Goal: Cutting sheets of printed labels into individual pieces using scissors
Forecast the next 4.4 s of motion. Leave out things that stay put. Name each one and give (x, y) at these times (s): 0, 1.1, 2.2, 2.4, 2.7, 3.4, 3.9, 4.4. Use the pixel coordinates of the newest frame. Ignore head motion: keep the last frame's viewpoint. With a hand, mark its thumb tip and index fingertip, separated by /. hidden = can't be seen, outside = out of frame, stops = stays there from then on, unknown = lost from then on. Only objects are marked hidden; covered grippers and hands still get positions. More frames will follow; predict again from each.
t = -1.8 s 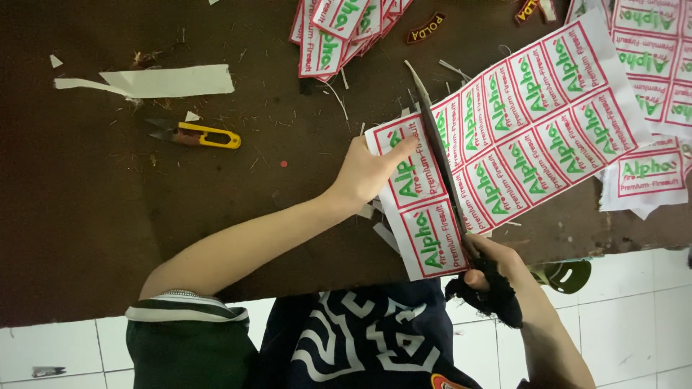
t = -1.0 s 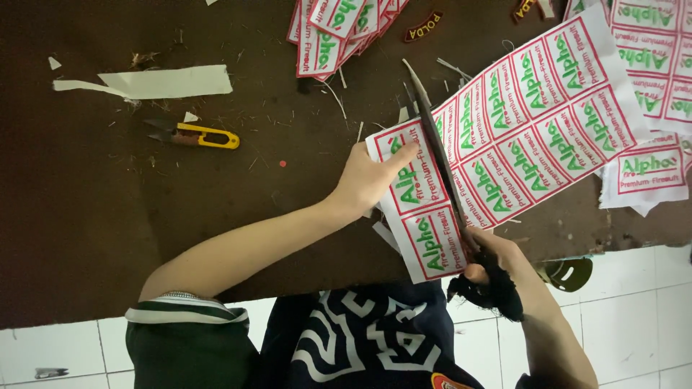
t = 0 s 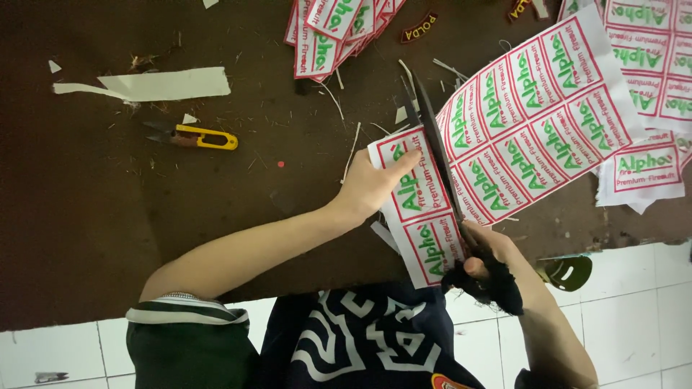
large black scissors: (456, 214) (457, 213) (468, 241) (503, 246) (510, 249) (550, 261) (637, 318) (514, 265)
sheet of Alpha labels: (523, 135) (539, 125) (539, 125) (539, 125) (539, 125) (519, 190) (641, 157) (501, 124)
two-label Alpha strip: (416, 212) (408, 183) (300, 163) (282, 161) stops
left hand: (427, 157)/(414, 169) (454, 286)/(448, 279) (348, 140)/(365, 121) (346, 152)/(347, 120) (393, 181)/(443, 151) (445, 265)/(450, 263) (492, 156)/(515, 162) (417, 115)/(412, 102)
right hand: (475, 272)/(433, 250) (483, 258)/(435, 224) (533, 314)/(457, 281) (543, 325)/(481, 281) (545, 317)/(486, 277) (591, 337)/(522, 287) outside/(603, 324) (555, 337)/(488, 291)

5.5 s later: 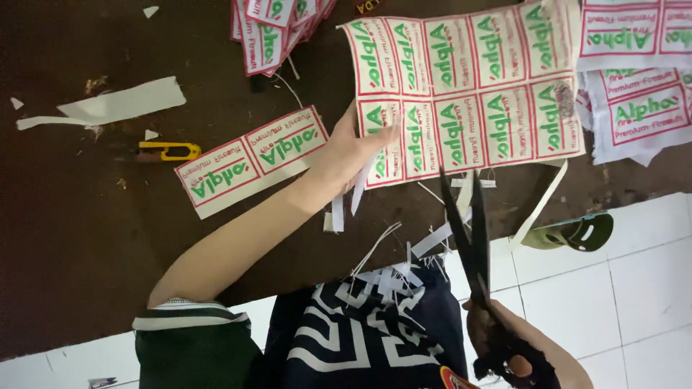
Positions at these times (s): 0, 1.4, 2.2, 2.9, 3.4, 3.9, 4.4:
sheet of Alpha labels: (467, 93) (463, 114) (459, 114) (456, 113) (456, 111) (453, 113) (459, 128)
left hand: (399, 133)/(390, 102) (402, 184)/(405, 174) (398, 188)/(399, 184) (401, 162)/(405, 150) (399, 162)/(407, 153) (399, 161)/(408, 147) (407, 186)/(415, 181)

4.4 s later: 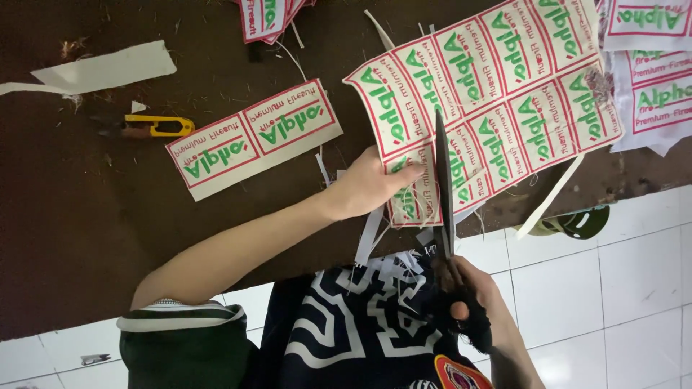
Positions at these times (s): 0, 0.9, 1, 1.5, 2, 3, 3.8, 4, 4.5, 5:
large black scissors: (448, 238) (447, 233) (447, 233) (444, 229) (448, 227) (453, 218) (453, 211) (452, 210) (447, 204) (441, 199)
sheet of Alpha labels: (487, 106) (478, 104) (478, 104) (475, 104) (478, 107) (479, 110) (476, 110) (476, 111) (473, 111) (479, 107)
left hand: (422, 169)/(430, 163) (406, 132)/(417, 125) (405, 133)/(416, 126) (403, 129)/(410, 122) (407, 142)/(413, 129) (385, 104)/(375, 134) (385, 105)/(391, 110) (384, 105)/(394, 107) (386, 91)/(360, 133) (389, 94)/(359, 136)
right hand: (460, 308)/(428, 266) (481, 302)/(433, 263) (476, 298)/(432, 264) (456, 291)/(430, 268) (473, 293)/(436, 258) (471, 282)/(460, 272) (481, 282)/(449, 246) (473, 280)/(442, 242) (479, 279)/(445, 245) (463, 265)/(462, 259)

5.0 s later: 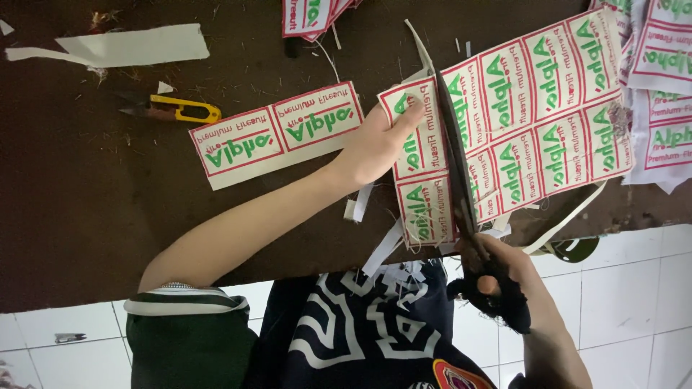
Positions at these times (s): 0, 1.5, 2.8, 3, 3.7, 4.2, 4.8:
large black scissors: (465, 214) (510, 221) (536, 244) (516, 271) (476, 265) (469, 256) (466, 254)
sheet of Alpha labels: (519, 130) (531, 124) (567, 114) (553, 82) (525, 101) (511, 105) (508, 106)
two-label Alpha strip: (421, 166) (356, 136) (315, 131) stops
left hand: (426, 105)/(390, 143) (392, 87)/(374, 118) (492, 137)/(467, 171) (475, 105)/(474, 97) (462, 140)/(453, 150) (453, 145)/(459, 140) (455, 144)/(460, 141)
right hand: (486, 281)/(477, 274) (543, 305)/(488, 265) (549, 328)/(507, 275) (552, 356)/(485, 301) (505, 341)/(454, 280) (492, 328)/(448, 278) (470, 318)/(457, 273)

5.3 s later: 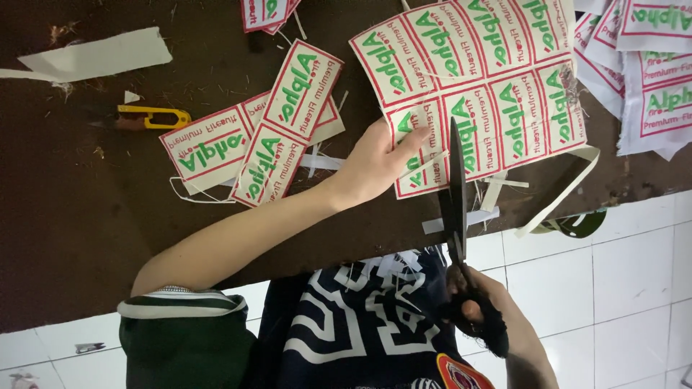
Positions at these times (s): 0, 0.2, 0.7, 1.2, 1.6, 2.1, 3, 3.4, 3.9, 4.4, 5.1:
sheet of Alpha labels: (471, 84) (471, 83) (475, 84) (488, 110) (487, 109) (490, 111) (487, 110) (486, 110) (485, 111) (489, 117) (492, 115)
left hand: (429, 131)/(425, 149) (429, 132)/(426, 149) (431, 135)/(419, 160) (441, 159)/(442, 160) (439, 158)/(445, 147) (440, 161)/(445, 158) (443, 155)/(454, 137) (437, 135)/(448, 111) (440, 125)/(448, 101) (438, 130)/(451, 116) (440, 127)/(449, 126)
right hand: (468, 306)/(447, 297) (469, 307)/(451, 300) (461, 304)/(448, 301) (472, 311)/(439, 290) (466, 309)/(442, 297) (467, 313)/(436, 292) (458, 304)/(450, 301) (456, 303)/(450, 302) (453, 300)/(452, 304) (471, 309)/(452, 305) (467, 303)/(460, 303)

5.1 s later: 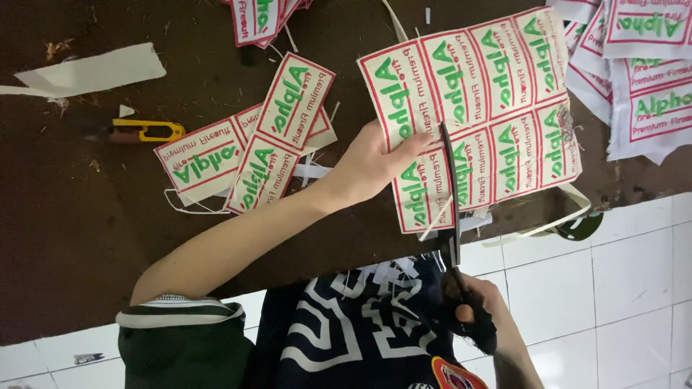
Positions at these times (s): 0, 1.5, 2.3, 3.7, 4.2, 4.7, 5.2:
large black scissors: (451, 243) (451, 237) (453, 227) (448, 231) (448, 233) (450, 232) (446, 216)
sheet of Alpha labels: (476, 128) (472, 145) (476, 150) (475, 155) (478, 158) (494, 151) (511, 155)
two-label Alpha strip: hidden (411, 164) (412, 169) (417, 173) (416, 174) (419, 176) (321, 150)
left hand: (428, 138)/(438, 136) (426, 137)/(434, 128) (427, 149)/(437, 127) (416, 121)/(428, 104) (417, 127)/(429, 95) (421, 134)/(430, 92) (337, 116)/(346, 79)
right hand: (461, 311)/(454, 310) (464, 306)/(451, 301) (465, 296)/(465, 298) (468, 293)/(465, 286) (461, 294)/(463, 288) (453, 288)/(458, 290) (464, 295)/(458, 287)

